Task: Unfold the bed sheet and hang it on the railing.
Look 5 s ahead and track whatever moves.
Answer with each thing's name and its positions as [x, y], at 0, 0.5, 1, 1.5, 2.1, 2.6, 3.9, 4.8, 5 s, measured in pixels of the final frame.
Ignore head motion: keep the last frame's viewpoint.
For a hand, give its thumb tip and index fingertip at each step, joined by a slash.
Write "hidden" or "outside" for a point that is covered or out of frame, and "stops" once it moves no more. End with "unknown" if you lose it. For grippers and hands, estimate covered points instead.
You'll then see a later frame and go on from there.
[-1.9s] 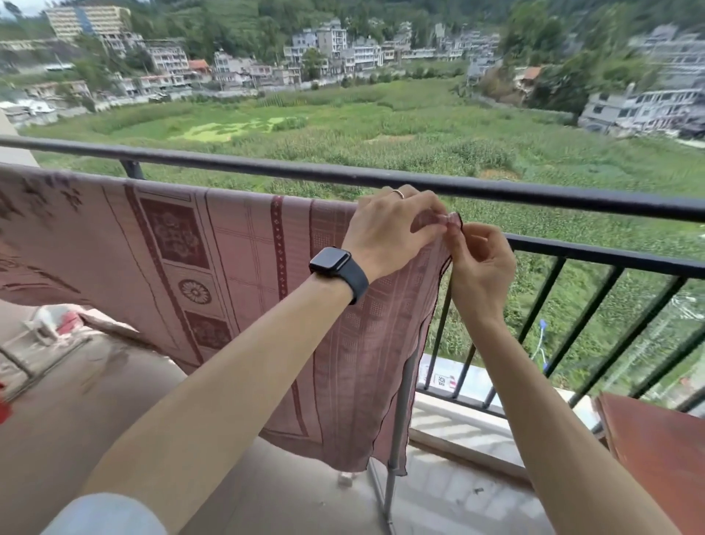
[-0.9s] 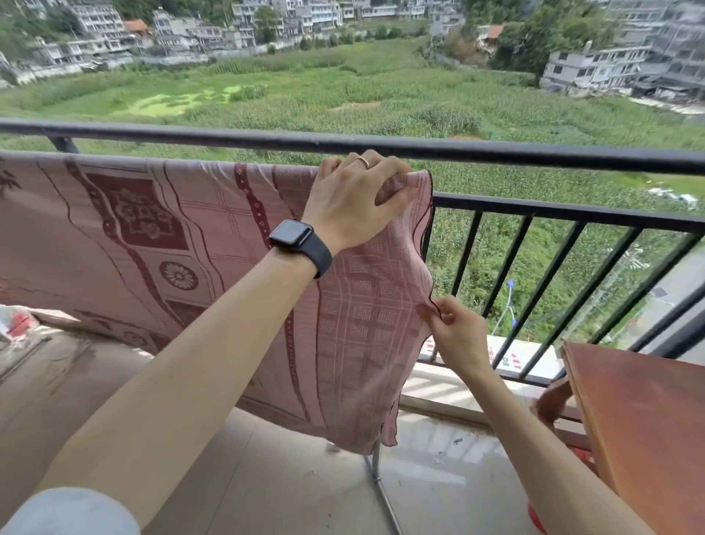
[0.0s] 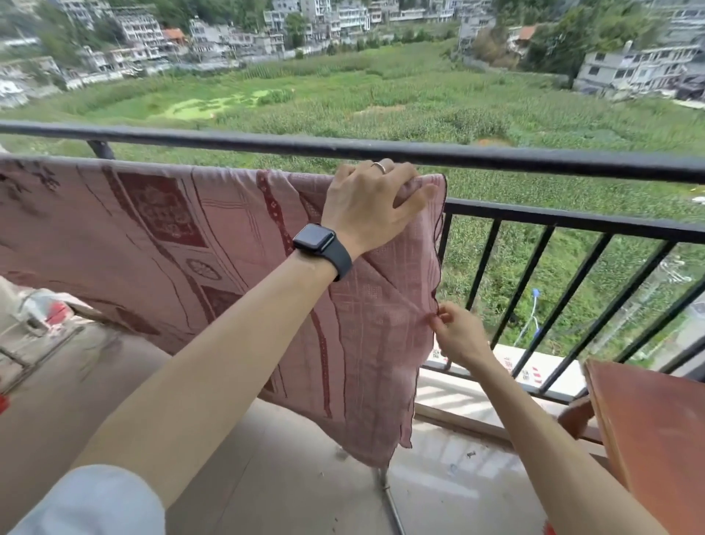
pink patterned bed sheet: [242, 276] [236, 274] [228, 187] [228, 187] [228, 187] [228, 187] outside [295, 70] [297, 132]
left hand: [429, 183]/[404, 189] [401, 191]/[399, 157] [224, 462]/[211, 433] [25, 387]/[7, 364] outside outside outside [223, 95]/[224, 100] [223, 153]/[217, 169]
right hand: [436, 306]/[436, 313] [427, 304]/[438, 313] [288, 418]/[273, 412] [105, 340]/[90, 330] [73, 215]/[62, 207] [3, 123]/outside outside [200, 19]/outside [201, 71]/[222, 52]

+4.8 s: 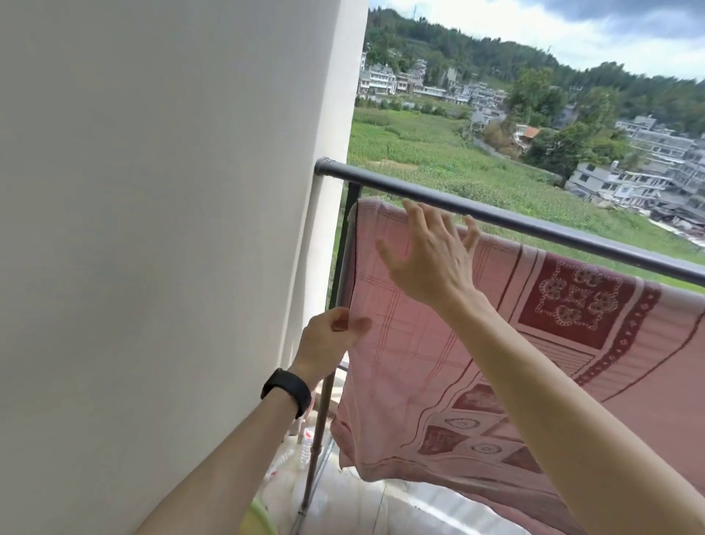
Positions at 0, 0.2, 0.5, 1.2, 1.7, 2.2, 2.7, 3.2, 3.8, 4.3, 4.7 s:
pink patterned bed sheet: [518, 364] [496, 448] outside outside outside outside outside outside outside outside outside
left hand: [368, 324]/[363, 323] [351, 411]/[328, 419] [342, 486]/[337, 479] outside outside outside outside outside outside outside outside
right hand: [378, 241]/[405, 204] [360, 309]/[388, 277] [381, 391]/[396, 359] [401, 514]/[422, 456] outside outside outside outside outside outside outside

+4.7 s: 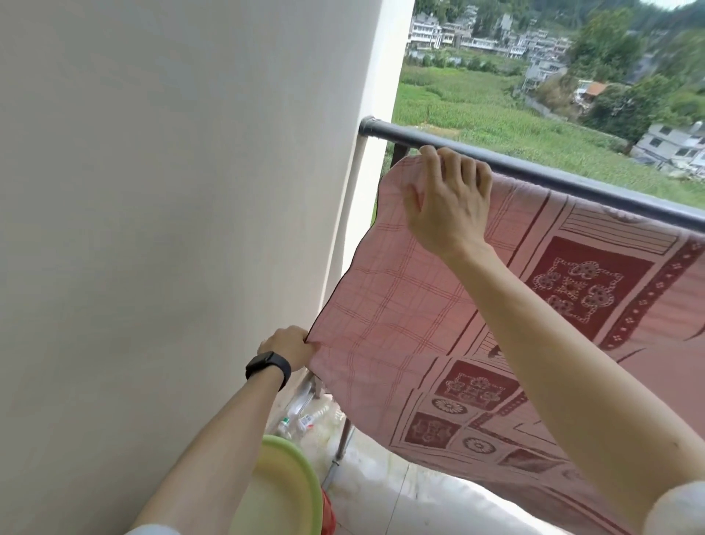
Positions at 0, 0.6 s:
pink patterned bed sheet: [512, 331] [482, 300]
left hand: [318, 339]/[312, 347] [334, 274]/[334, 272]

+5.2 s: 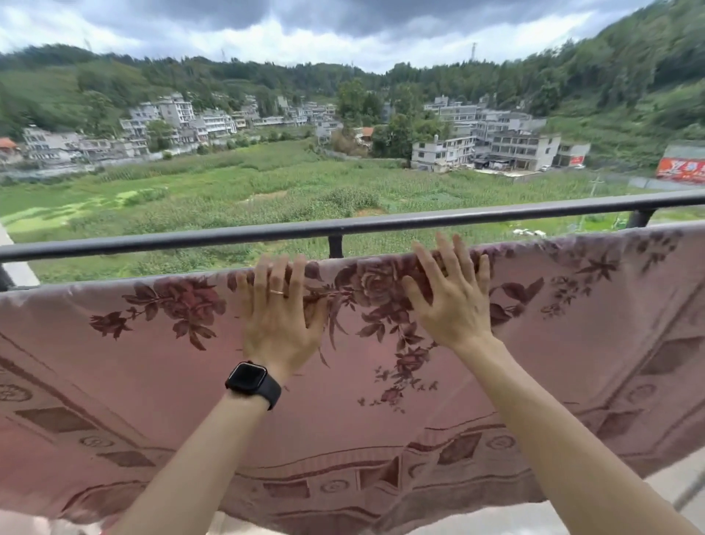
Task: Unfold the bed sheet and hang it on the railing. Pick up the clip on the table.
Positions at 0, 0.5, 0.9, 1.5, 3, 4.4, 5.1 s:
pink patterned bed sheet: [363, 381] [462, 268] [462, 268] [462, 268] [369, 252] [335, 264] [335, 264]
left hand: [322, 302]/[296, 262] [464, 364]/[481, 340] [567, 358]/[592, 345] [547, 238]/[560, 218] [439, 195]/[430, 197] [440, 289]/[443, 288] [568, 359]/[579, 362]
right hand: [408, 280]/[416, 245] [531, 391]/[532, 366] [654, 422]/[654, 400] [598, 252]/[600, 245] [440, 224]/[442, 227] [476, 293]/[474, 288] [620, 403]/[627, 407]

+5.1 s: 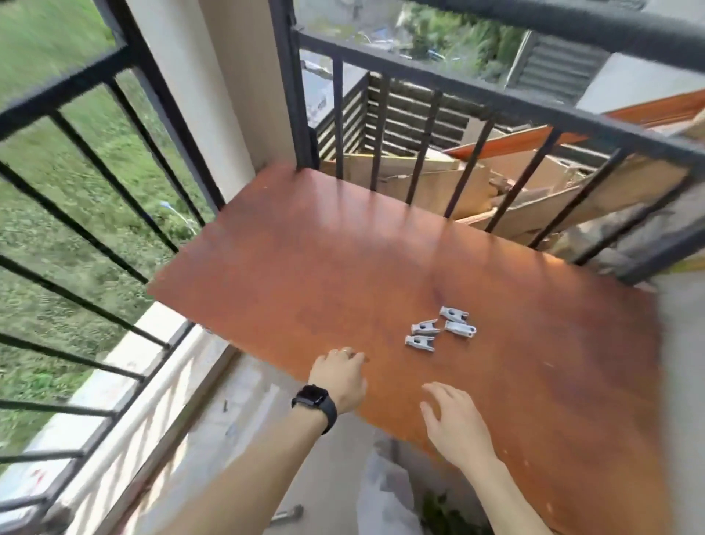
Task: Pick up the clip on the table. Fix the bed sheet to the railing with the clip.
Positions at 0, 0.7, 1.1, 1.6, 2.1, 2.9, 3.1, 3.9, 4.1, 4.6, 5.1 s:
pale grey clip: [425, 328] [412, 419] outside hidden hidden hidden hidden hidden hidden hidden hidden
pale grey clip: [420, 343] [394, 438] outside hidden hidden hidden hidden hidden hidden hidden hidden
left hand: [363, 372]/[367, 353] [382, 433]/[375, 423] outside unknown
right hand: [426, 396]/[424, 379] [437, 442]/[425, 424] outside unknown

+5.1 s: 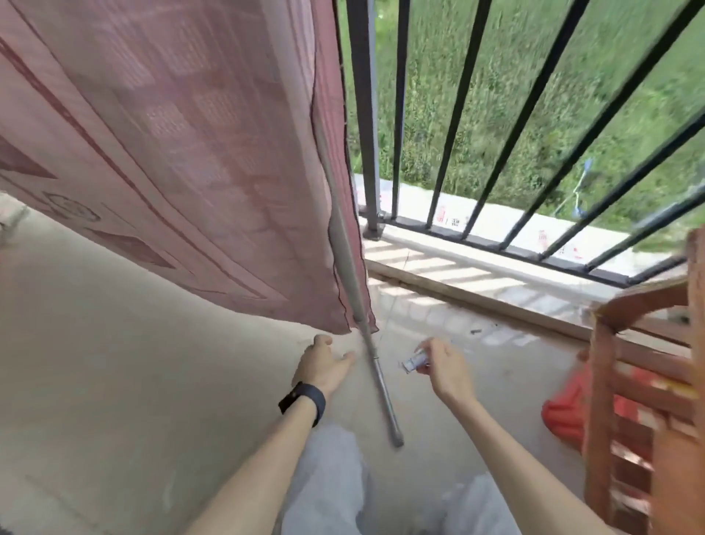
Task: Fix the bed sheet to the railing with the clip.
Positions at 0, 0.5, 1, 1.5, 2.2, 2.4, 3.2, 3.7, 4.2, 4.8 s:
pink patterned bed sheet: [187, 160] [231, 221] [248, 256] [266, 258] [261, 232] [252, 229] [242, 224] [248, 230] [262, 230] [261, 235]
pale grey clip: [415, 362] [382, 330] [387, 338] [395, 346] hidden hidden [404, 353] [399, 346] [400, 346] [385, 340]
left hand: [355, 351]/[333, 342] [349, 321]/[335, 322] [339, 361]/[341, 373] [377, 336]/[374, 344] [370, 328]/[376, 318] [378, 330]/[374, 335] [383, 342]/[376, 339] [385, 346]/[376, 338] [382, 341]/[376, 338] [383, 338]/[377, 334]
right hand: [429, 343]/[416, 361] [366, 336]/[370, 321] [372, 338]/[372, 335] [380, 345]/[378, 343] [376, 342]/[373, 340] [376, 342]/[373, 339] [406, 342]/[401, 340] [404, 346]/[403, 341] [405, 353]/[406, 341] [391, 349]/[397, 329]

